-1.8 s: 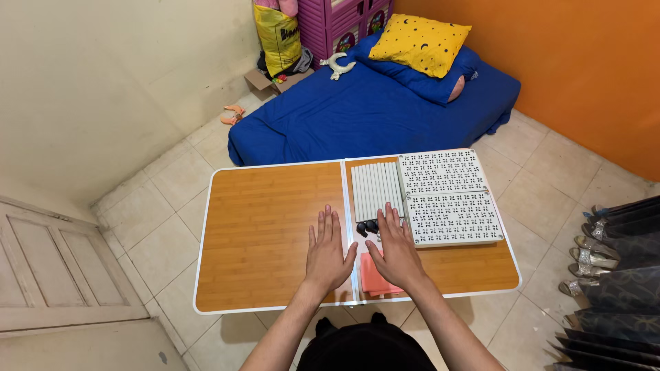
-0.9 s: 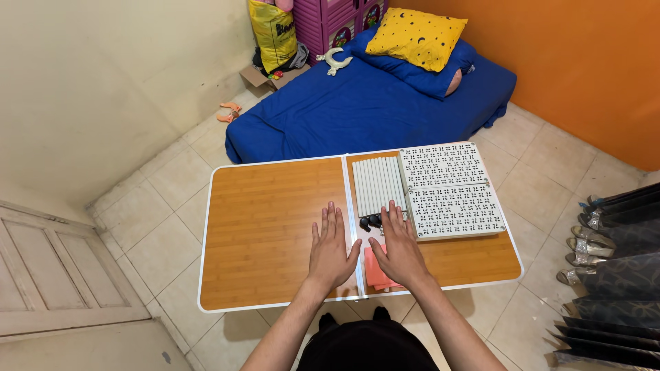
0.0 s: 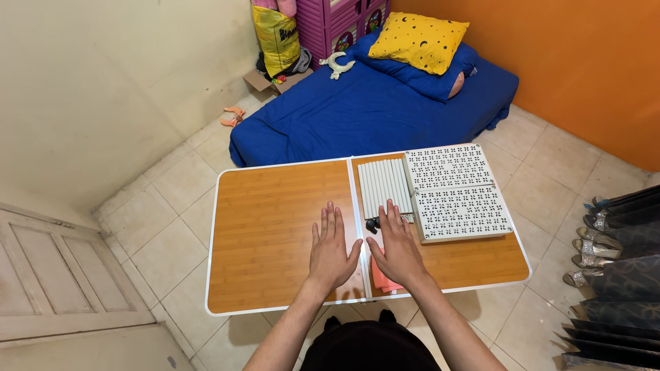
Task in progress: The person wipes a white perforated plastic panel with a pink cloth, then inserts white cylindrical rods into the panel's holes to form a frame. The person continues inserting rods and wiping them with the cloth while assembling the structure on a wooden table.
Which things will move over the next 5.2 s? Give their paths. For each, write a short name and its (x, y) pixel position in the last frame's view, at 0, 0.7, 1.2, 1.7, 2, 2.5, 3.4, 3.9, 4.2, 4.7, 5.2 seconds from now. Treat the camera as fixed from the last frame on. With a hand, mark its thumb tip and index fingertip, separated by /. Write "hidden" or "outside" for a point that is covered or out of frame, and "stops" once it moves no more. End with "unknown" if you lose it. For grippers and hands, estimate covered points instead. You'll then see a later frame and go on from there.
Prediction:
white perforated plastic panel: (462, 212) (462, 212) (462, 212) (462, 212) (462, 212) (462, 212) (455, 211) (437, 214) (384, 207) (340, 218) (320, 220)
pink cloth: (385, 272) (385, 272) (385, 272) (385, 272) (385, 272) (385, 272) (385, 272) (385, 272) (385, 272) (403, 286) (334, 237)
left hand: (359, 241)/(334, 209) (349, 242)/(324, 212) (342, 254)/(332, 239) (343, 271)/(337, 262) (363, 260)/(353, 251) (397, 245)/(387, 236) (432, 220)/(426, 217) (413, 208)/(410, 212) (357, 205)/(359, 205) (292, 226)/(303, 222) (277, 226)/(287, 223)
right hand: (369, 238)/(383, 207) (355, 243)/(370, 210) (366, 262)/(369, 246) (399, 267)/(404, 257) (415, 250)/(418, 241) (451, 228)/(455, 222) (493, 214)/(506, 203) (482, 211)/(491, 200) (433, 223)/(442, 203) (389, 274)/(386, 261) (343, 224)/(351, 207)

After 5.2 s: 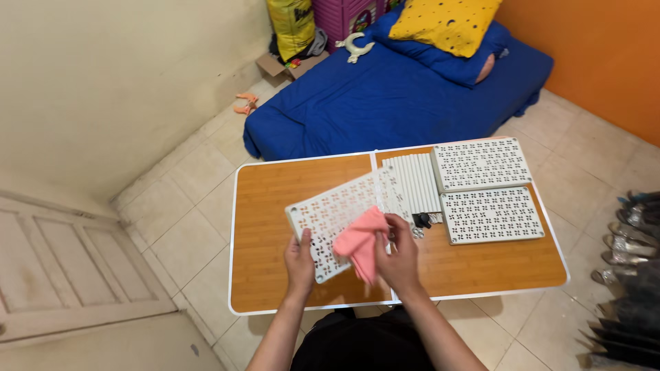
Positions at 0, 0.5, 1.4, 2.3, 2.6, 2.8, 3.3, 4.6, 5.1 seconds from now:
white perforated plastic panel: (346, 223) (379, 221) (396, 212) (362, 252) (345, 267) (340, 267) (321, 232) (358, 253) (382, 245)
pink cloth: (362, 241) (362, 219) (376, 209) (358, 212) (341, 231) (334, 247) (339, 267) (373, 236) (389, 226)
left hand: (306, 232)/(315, 228) (312, 234)/(335, 238) (374, 242)/(361, 223) (348, 236)/(359, 244) (331, 245)/(349, 235) (307, 240)/(336, 238) (290, 232)/(296, 219) (352, 234)/(354, 212) (348, 232)/(356, 206)
right hand: (376, 234)/(385, 216) (341, 236)/(337, 205) (362, 231)/(357, 211) (355, 232)/(351, 207) (339, 252)/(328, 228) (332, 269)/(322, 245) (336, 296)/(324, 272) (362, 247)/(358, 228) (383, 240)/(367, 219)

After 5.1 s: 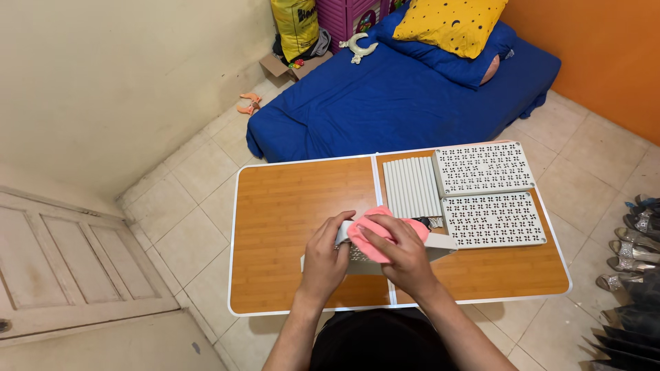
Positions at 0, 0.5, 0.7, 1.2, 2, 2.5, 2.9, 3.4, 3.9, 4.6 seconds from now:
white perforated plastic panel: (376, 253) (372, 233) (373, 234) (367, 249) (382, 247) (389, 223) (389, 187) (388, 202) (398, 225) (364, 245)
pink cloth: (384, 234) (407, 220) (400, 223) (354, 250) (415, 258) (435, 233) (414, 230) (494, 150) (406, 206) (407, 209)
left hand: (343, 240)/(351, 214) (316, 231)/(316, 220) (322, 236)/(326, 225) (320, 248)/(312, 237) (288, 238)/(297, 238) (328, 231)/(342, 220) (337, 226)/(359, 211) (319, 229)/(345, 211) (322, 240)/(351, 222) (276, 256)/(313, 235)
right hand: (378, 248)/(361, 228) (392, 231)/(380, 208) (386, 236)/(376, 208) (350, 265)/(341, 228) (398, 258)/(401, 242) (401, 251)/(397, 233) (384, 275)/(364, 243) (445, 169)/(448, 138) (365, 235)/(349, 204) (383, 215)/(382, 181)

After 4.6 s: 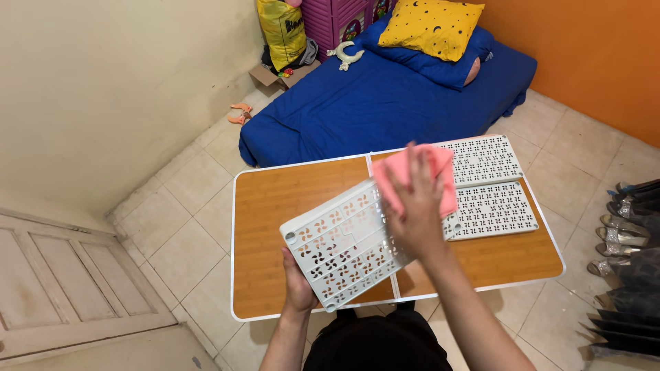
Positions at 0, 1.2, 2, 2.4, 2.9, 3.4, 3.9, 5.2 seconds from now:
white perforated plastic panel: (369, 234) (338, 204) (346, 243) (324, 213) (331, 214) (366, 228) (364, 234) (327, 258)
pink cloth: (416, 181) (353, 242) (404, 188) (416, 237) (427, 255) (439, 243) (439, 243) (409, 231)
left hand: (283, 249)/(317, 227) (245, 245)/(279, 213) (251, 248)/(276, 227) (275, 244)/(289, 228) (361, 235)/(347, 220) (407, 255)/(410, 234) (346, 232)/(317, 218) (304, 250)/(299, 241)
right hand: (387, 201)/(384, 166) (339, 260)/(327, 233) (411, 188)/(406, 156) (415, 222)/(409, 219) (419, 251)/(416, 250) (404, 222)/(397, 224) (398, 243)/(385, 229) (408, 245)/(412, 235)

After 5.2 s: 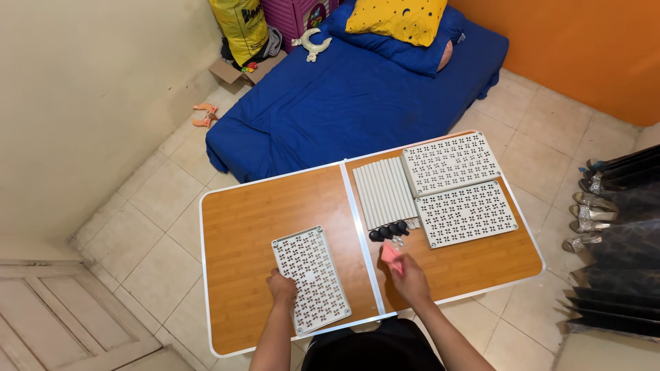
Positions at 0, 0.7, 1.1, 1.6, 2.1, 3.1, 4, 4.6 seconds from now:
pink cloth: (393, 259) (419, 255) (441, 249) (471, 253) (472, 245) (380, 309) (362, 362) (396, 322)
white cylindrical rod: (361, 200) (361, 200) (361, 200) (361, 196) (371, 192) (365, 289) (362, 349) (405, 322)
left hand: (285, 277)/(279, 267) (291, 262)/(282, 254) (359, 218)/(351, 214) (370, 219)/(362, 214) (376, 220)/(371, 220) (355, 312)/(362, 329) (344, 317)/(357, 298) (378, 280)/(382, 270)
right hand: (393, 267)/(397, 256) (422, 255)/(421, 249) (449, 253)/(442, 240) (478, 257)/(470, 245) (474, 247)/(462, 239) (391, 256)/(362, 248) (359, 309)/(340, 297) (381, 280)/(372, 295)

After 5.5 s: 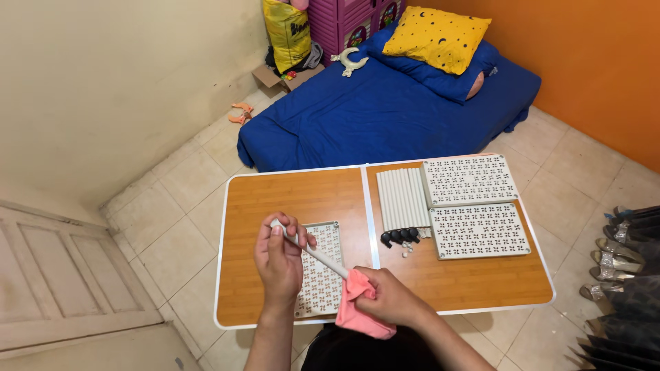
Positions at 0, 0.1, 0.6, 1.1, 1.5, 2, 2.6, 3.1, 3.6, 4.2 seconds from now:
pink cloth: (362, 305) (362, 309) (345, 283) (317, 325) (344, 338) (326, 279) (309, 305) (307, 309) (312, 306) (353, 273)
white cylindrical rod: (325, 260) (322, 263) (333, 301) (306, 313) (265, 281) (323, 324) (308, 304) (313, 316) (302, 287) (276, 245)
left hand: (278, 226)/(288, 222) (270, 229)/(280, 224) (321, 264)/(335, 255) (277, 264)/(293, 258) (220, 243)/(236, 225) (314, 264)/(326, 251) (277, 245)/(290, 240) (296, 253)/(307, 247) (270, 246)/(283, 239) (230, 234)/(237, 223)
right hand: (359, 299)/(349, 292) (359, 300)/(349, 294) (343, 272)/(329, 248) (309, 304)/(307, 307) (326, 317)/(325, 322) (323, 258)/(315, 256) (298, 295)/(297, 296) (303, 273)/(300, 288) (298, 292)/(302, 302) (344, 275)/(354, 271)

